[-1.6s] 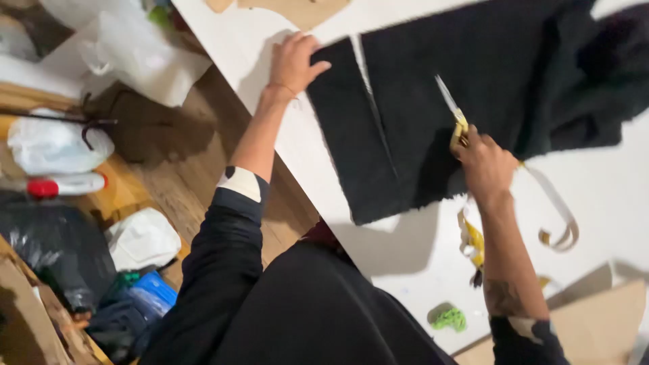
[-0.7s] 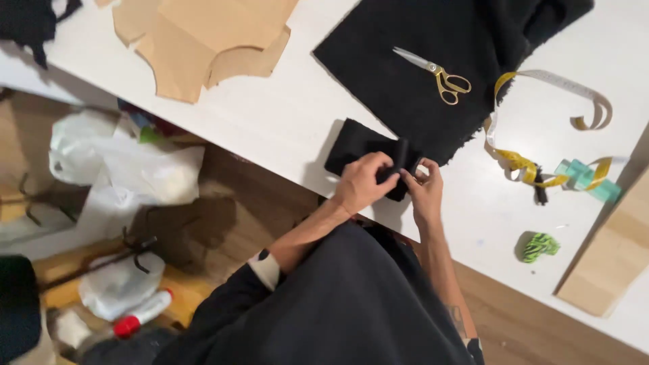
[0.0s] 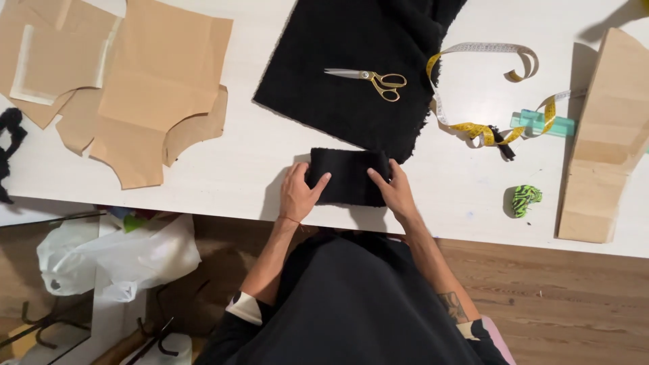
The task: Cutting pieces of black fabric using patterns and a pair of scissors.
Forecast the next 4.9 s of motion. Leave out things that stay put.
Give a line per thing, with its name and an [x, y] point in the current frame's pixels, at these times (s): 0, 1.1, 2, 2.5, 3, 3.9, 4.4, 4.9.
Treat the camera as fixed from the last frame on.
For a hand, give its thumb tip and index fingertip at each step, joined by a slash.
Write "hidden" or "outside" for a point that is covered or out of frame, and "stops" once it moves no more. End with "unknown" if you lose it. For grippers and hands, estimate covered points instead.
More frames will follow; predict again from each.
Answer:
rectangular black fabric strip: [349, 176] [360, 171] [362, 240] [384, 243] [410, 115] hidden hidden hidden
large black fabric piece: [355, 61] [355, 61] [355, 61] [355, 61] [355, 61] [355, 61] outside outside
left hand: [329, 177]/[309, 168] [329, 195]/[326, 182] [295, 265]/[286, 234] [309, 236]/[312, 225] [392, 132]/[384, 114] [317, 93]/[305, 84] [327, 52]/[314, 24] [321, 75]/[302, 42]
right hand: [371, 171]/[376, 165] [391, 203]/[395, 186] [437, 311]/[434, 290] [455, 274]/[452, 256] [429, 123]/[433, 105] unknown

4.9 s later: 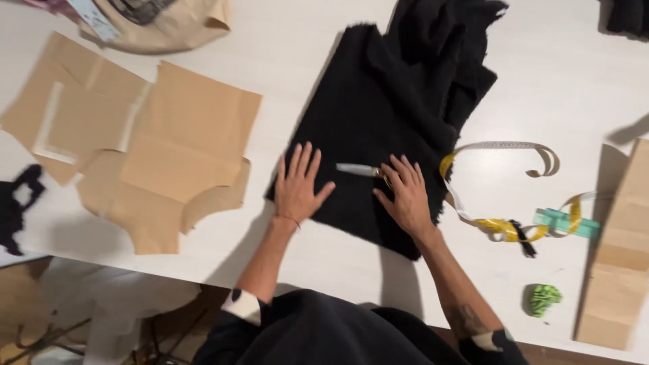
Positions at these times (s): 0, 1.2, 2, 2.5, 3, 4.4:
large black fabric piece: [375, 132] [352, 164] [326, 170] [308, 124] [308, 124] [303, 112]
left hand: [333, 183]/[317, 149] [422, 21]/outside [374, 139]/[363, 93] [372, 106]/[377, 57] [363, 98]/[371, 48] [447, 168]/[460, 153]
right hand: [375, 192]/[383, 166] [455, 116]/[467, 95] [505, 54]/[515, 55] [569, 164]/[621, 150] [546, 209]/[567, 208] [540, 218]/[567, 217]

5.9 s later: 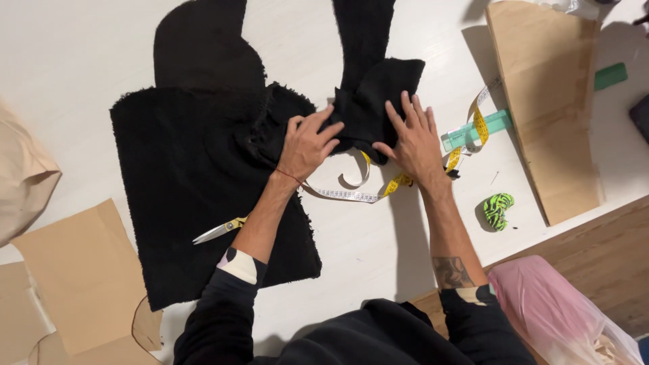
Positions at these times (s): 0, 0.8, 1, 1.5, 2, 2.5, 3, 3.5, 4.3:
gold-handled scissors: [232, 225] [232, 225] [232, 225] [232, 225] [232, 225] [232, 225] [232, 225] [232, 225] [220, 256]
large black fabric piece: [208, 172] [218, 179] [215, 182] [222, 181] [214, 189] [231, 192] [226, 172] [210, 184] [203, 192]
left hand: [336, 143]/[338, 122] [302, 159]/[271, 123] [279, 160]/[251, 133] [298, 109]/[274, 77] [244, 122]/[237, 114] [192, 131]/[177, 122] [228, 90]/[213, 71] [121, 129]/[94, 117] [235, 186]/[220, 154]
right hand: [373, 144]/[392, 100] [397, 116]/[407, 78] [426, 85]/[432, 47] [394, 90]/[393, 43] [426, 116]/[442, 69] [337, 114]/[339, 87] [360, 127]/[366, 96] [413, 201]/[419, 194] [272, 247]/[258, 224]

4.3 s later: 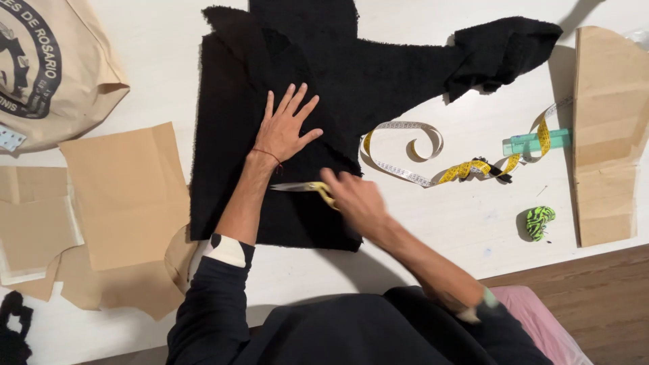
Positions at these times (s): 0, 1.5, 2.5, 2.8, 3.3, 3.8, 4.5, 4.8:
gold-handled scissors: [316, 188] [373, 156] [372, 140] [370, 135] [373, 128] [374, 100] [374, 66] [375, 58]
yellow and white measuring tape: [438, 180] [469, 190] [477, 176] stops
left hand: [322, 132]/[314, 97] [354, 217]/[351, 192] [362, 204]/[355, 173] [380, 169]/[367, 131] [376, 161]/[366, 136] [386, 170]/[365, 137] [385, 171]/[367, 138] [384, 169]/[368, 133]
right hand: [341, 201]/[333, 175] [364, 163]/[359, 182] [372, 131]/[365, 159] [373, 128]/[366, 157] [367, 127]/[359, 157] [374, 101]/[376, 131] [373, 67]/[376, 97] [372, 57]/[372, 85]

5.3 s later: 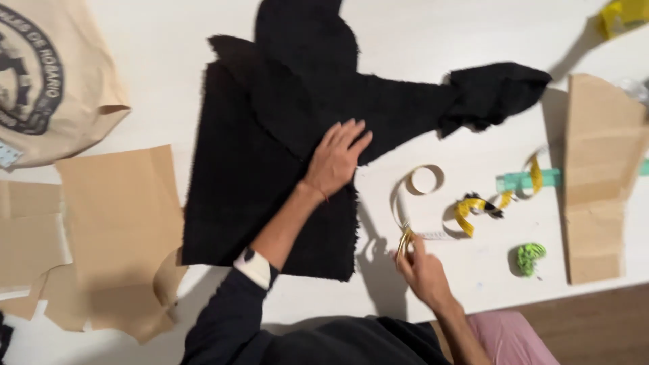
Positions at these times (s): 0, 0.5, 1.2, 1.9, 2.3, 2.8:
gold-handled scissors: [405, 241] [416, 277] stops
irregular black fabric scrap: [467, 101] [477, 108] [486, 113] [441, 269] outside outside
left hand: [356, 159]/[369, 136] [395, 118]/[411, 108] [463, 133]/[464, 114] [475, 276]/[463, 227] outside/[375, 361] outside/[344, 360]
right hand: [395, 254]/[404, 240] [434, 266]/[436, 244] [488, 120]/[500, 85] [436, 211]/[418, 206] [378, 314]/[366, 291] outside/[405, 349]

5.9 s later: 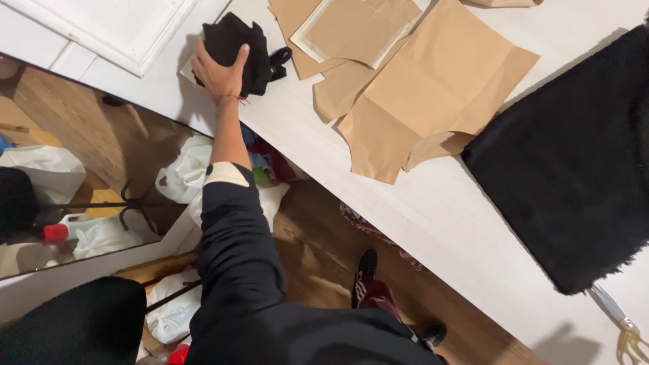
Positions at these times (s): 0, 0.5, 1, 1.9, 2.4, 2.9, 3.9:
gold-handled scissors: [626, 324] [626, 324] [626, 324] [626, 324] [626, 324] [626, 324] outside
large black fabric piece: [573, 162] [573, 162] [573, 162] [573, 162] [573, 162] [573, 162] [530, 245]
irregular black fabric scrap: [235, 53] [220, 83] stops
left hand: [245, 51]/[200, 40] [210, 152]/[206, 150] [347, 270]/[340, 269] [323, 330]/[320, 318] [305, 350]/[304, 344] [364, 289]/[359, 285] [480, 353]/[480, 335]

